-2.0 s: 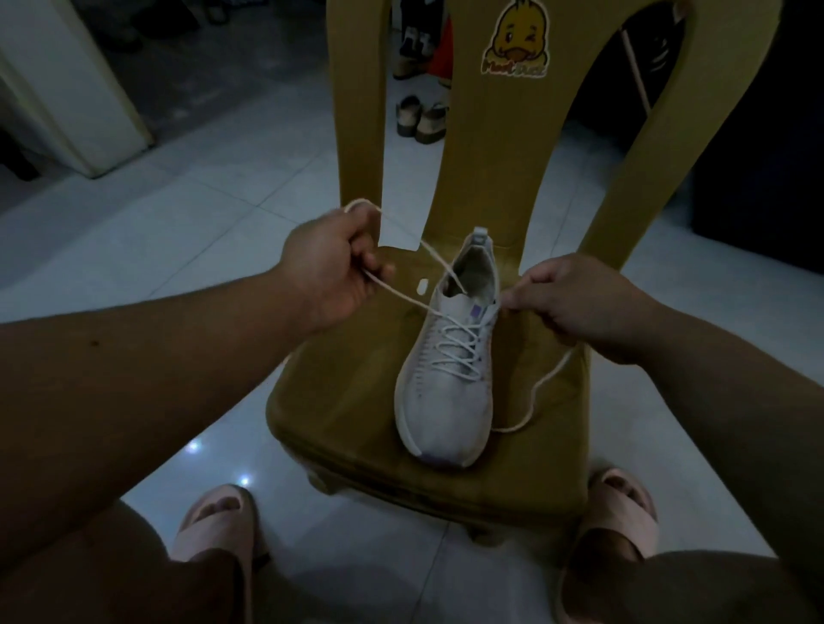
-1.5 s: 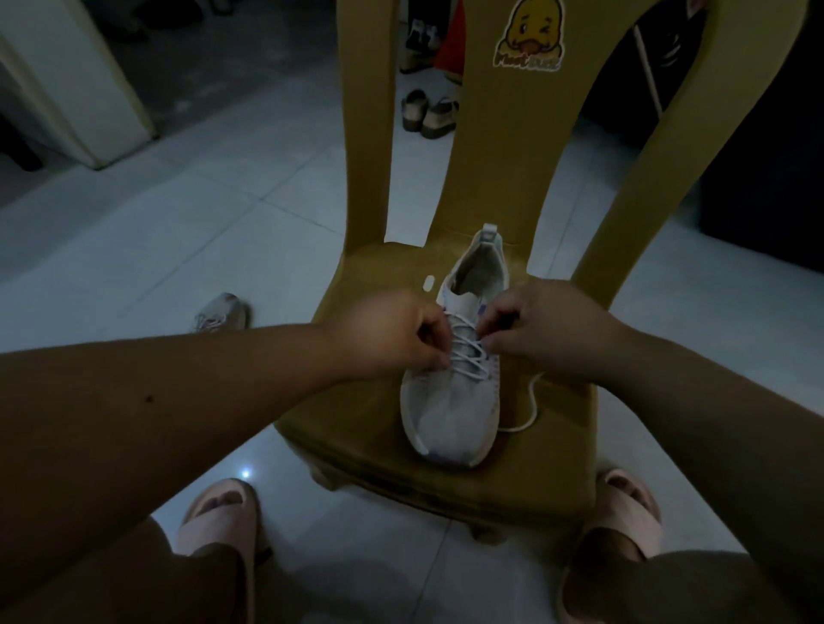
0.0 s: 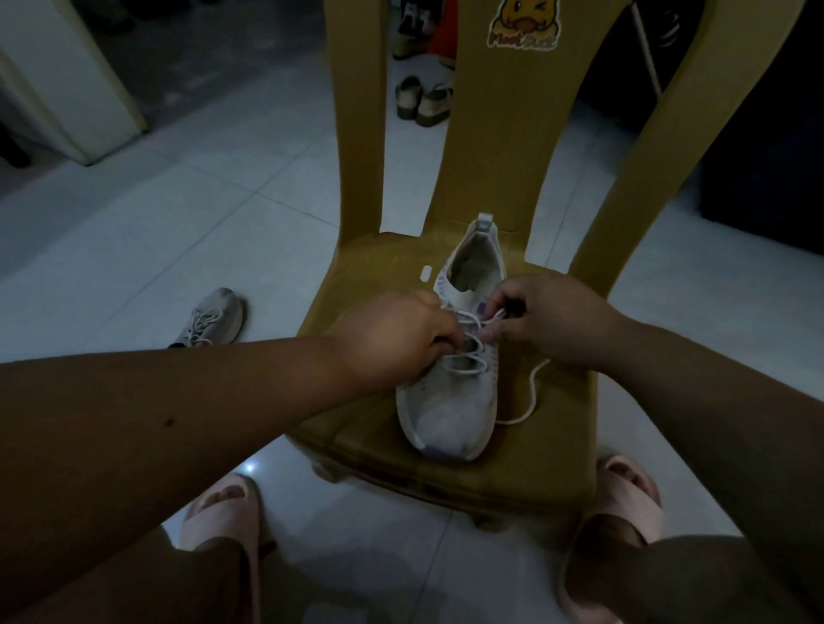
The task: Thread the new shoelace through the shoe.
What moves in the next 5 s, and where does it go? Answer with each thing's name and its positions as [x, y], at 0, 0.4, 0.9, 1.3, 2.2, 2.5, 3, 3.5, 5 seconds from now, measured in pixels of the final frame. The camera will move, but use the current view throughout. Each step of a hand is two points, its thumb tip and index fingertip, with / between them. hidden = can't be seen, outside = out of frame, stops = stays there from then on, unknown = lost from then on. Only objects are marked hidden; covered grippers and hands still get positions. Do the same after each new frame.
white shoelace: [466, 338] [460, 341] [462, 341] [467, 340] [459, 339] [459, 338] [455, 334] [459, 339] [461, 357]
left hand: [455, 342]/[470, 336] [444, 336]/[448, 347] [445, 358]/[454, 346] [450, 331]/[461, 325] [450, 327]/[445, 333] [452, 332]/[444, 340] [437, 318]/[429, 331] [447, 315]/[471, 300] [450, 344]/[444, 343]
right hand: [472, 335]/[477, 321] [471, 337]/[479, 324] [464, 333]/[474, 342] [476, 331]/[476, 335] [466, 337]/[469, 342] [462, 340]/[470, 342] [472, 321]/[477, 327] [468, 315]/[465, 313] [457, 319]/[461, 329]

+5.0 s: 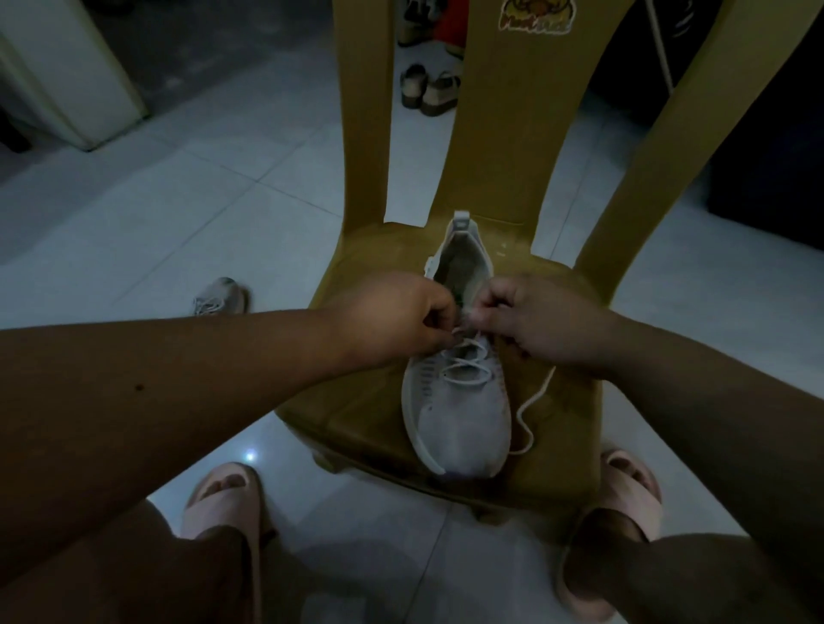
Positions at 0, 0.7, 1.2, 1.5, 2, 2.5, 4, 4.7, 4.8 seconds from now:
light grey knit sneaker: [458, 358] [459, 346] [453, 340] [447, 339] [443, 338] [443, 338] [425, 348] [451, 348] [450, 347]
white shoelace: [466, 350] [472, 338] [464, 328] [464, 326] [451, 322] [453, 320] [436, 338] [468, 335] [468, 335]
left hand: [455, 336]/[449, 335] [464, 316]/[455, 315] [451, 309]/[452, 317] [462, 295]/[463, 305] [403, 176]/[423, 189] [352, 287]/[330, 293] [453, 322]/[447, 299] [481, 292]/[461, 314] [480, 290]/[463, 310]
right hand: [463, 311]/[467, 321] [477, 298]/[480, 309] [484, 308]/[469, 300] [484, 308]/[474, 305] [492, 290]/[487, 292] [556, 276]/[565, 291] [447, 282]/[447, 287] [419, 430]/[470, 288] [420, 430]/[463, 299]

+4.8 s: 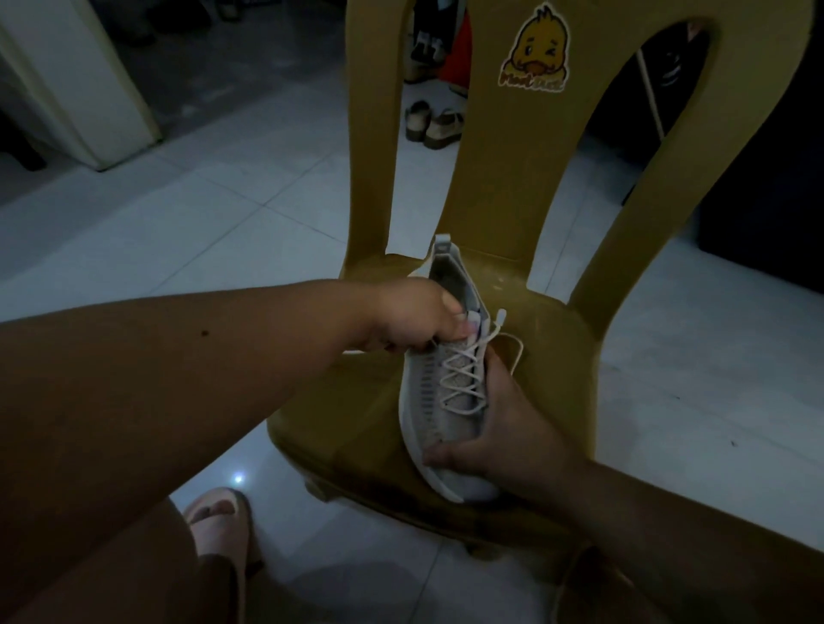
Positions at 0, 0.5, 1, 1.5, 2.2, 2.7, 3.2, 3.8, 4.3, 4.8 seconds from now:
white shoelace: [463, 369] [453, 369] [455, 370] [466, 367] [454, 347] [468, 348] [468, 345] [466, 348] [472, 350] [463, 353]
left hand: [476, 325]/[460, 344] [438, 312]/[445, 296] [383, 275]/[388, 272] [417, 126]/[442, 129] [433, 91]/[461, 98] [530, 88]/[598, 91] [513, 176]/[487, 228] [450, 226]/[432, 233] [440, 239]/[423, 262] [338, 339]/[313, 356]
right hand: [415, 462]/[460, 332] [506, 349]/[498, 324] [523, 320]/[517, 336] [556, 190]/[543, 141] [413, 278]/[394, 270] [451, 264]/[454, 275] [494, 217]/[468, 276] [449, 244]/[450, 269] [571, 184]/[534, 198] [549, 275]/[556, 317]

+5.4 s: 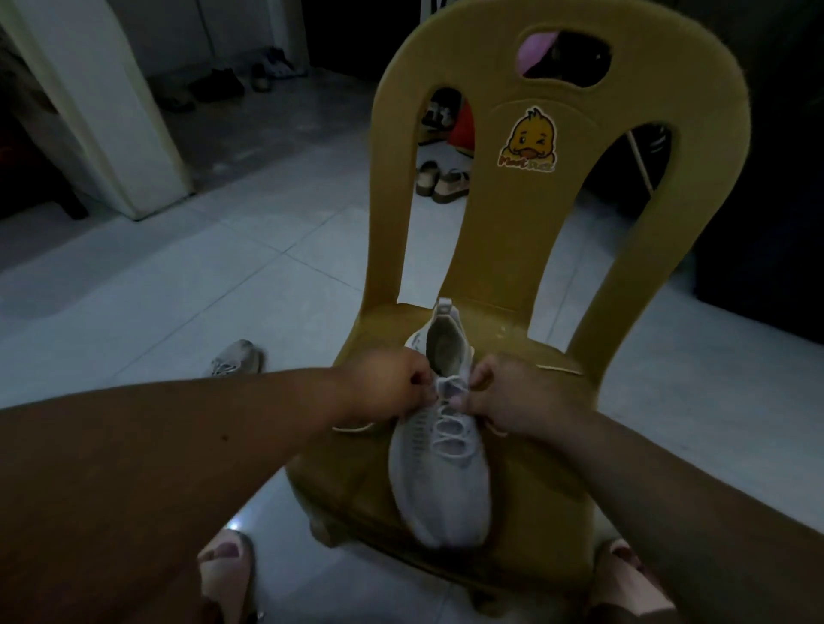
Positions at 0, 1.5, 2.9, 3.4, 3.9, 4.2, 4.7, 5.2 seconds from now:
white shoelace: [449, 412] [432, 418] [433, 406] [430, 412] [431, 408] [431, 392] [430, 399] [434, 401]
left hand: [440, 392]/[427, 399] [448, 424]/[444, 422] [446, 411]/[416, 422] [446, 422]/[430, 426] [457, 380]/[446, 393] [419, 360]/[410, 382] [392, 350]/[386, 366] [377, 382]/[368, 394]
right hand: [444, 395]/[461, 392] [451, 355]/[431, 391] [497, 338]/[501, 354] [419, 389]/[429, 429] [427, 392]/[444, 393] [461, 353]/[470, 377] [461, 397]/[460, 408] [492, 367]/[487, 392]

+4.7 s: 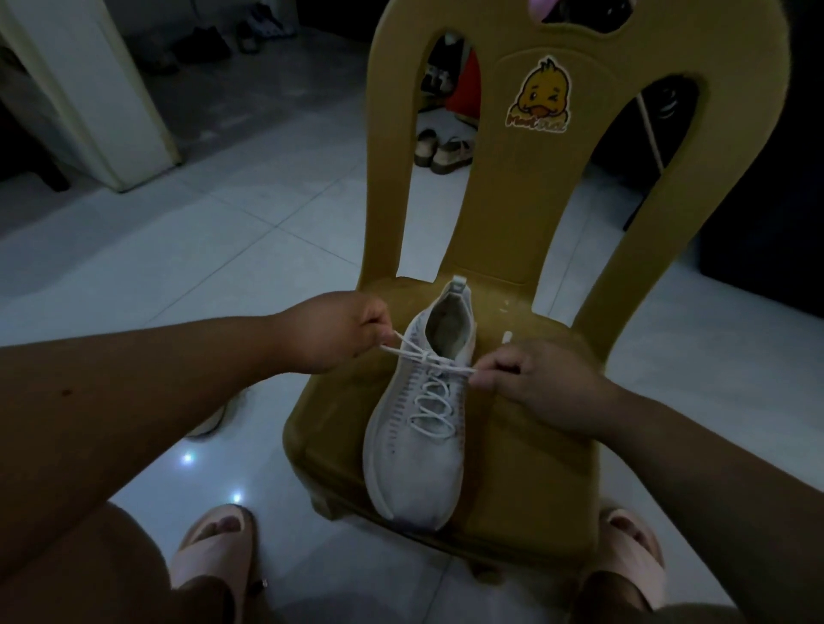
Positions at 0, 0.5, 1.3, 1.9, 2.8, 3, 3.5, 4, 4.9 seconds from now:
light grey knit sneaker: [421, 412] [421, 412] [421, 412] [421, 412] [450, 413] [452, 413] [486, 355] [510, 397] [382, 405]
white shoelace: [433, 376] [437, 377] [445, 393] [450, 386] [449, 403] [449, 403] [485, 344] [485, 357] [420, 317]
left hand: [393, 325]/[386, 341] [376, 358]/[368, 370] [447, 366]/[428, 390] [436, 366]/[414, 385] [460, 373]/[452, 378] [461, 368]/[453, 364] [451, 311]/[458, 319] [459, 363]/[463, 352] [420, 389]/[416, 382]
right hand: [464, 373]/[464, 385] [497, 342]/[492, 368] [440, 388]/[462, 399] [475, 368]/[499, 389] [470, 381]/[473, 401] [469, 406]/[465, 398] [462, 407]/[497, 308] [507, 363]/[493, 334] [420, 404]/[391, 326]

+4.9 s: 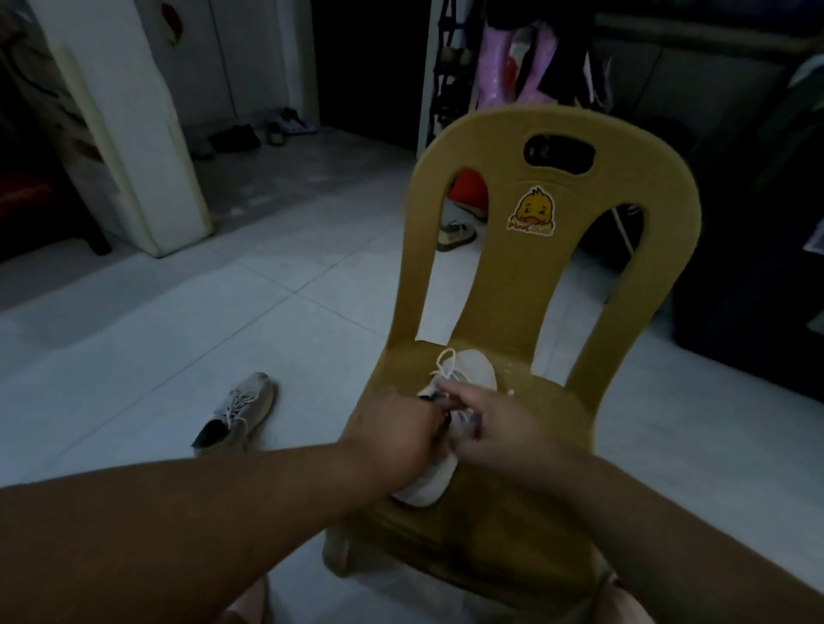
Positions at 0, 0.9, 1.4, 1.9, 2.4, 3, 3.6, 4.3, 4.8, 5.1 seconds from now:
light grey knit sneaker: [445, 422] [428, 403] [430, 403] [432, 403] [434, 403] [401, 504] [253, 363] [227, 343] outside outside
white shoelace: [449, 371] [431, 356] [431, 355] [432, 354] [433, 353] [399, 410] [247, 310] [216, 315] outside outside
light grey knit sneaker: [238, 417] [238, 417] [227, 416] [232, 412] [240, 407] [316, 458] [205, 371] [153, 350] outside outside
left hand: [449, 430]/[443, 425] [226, 420]/[236, 396] [212, 468]/[206, 438] unknown
right hand: [450, 441]/[426, 377] [433, 453]/[446, 395] unknown

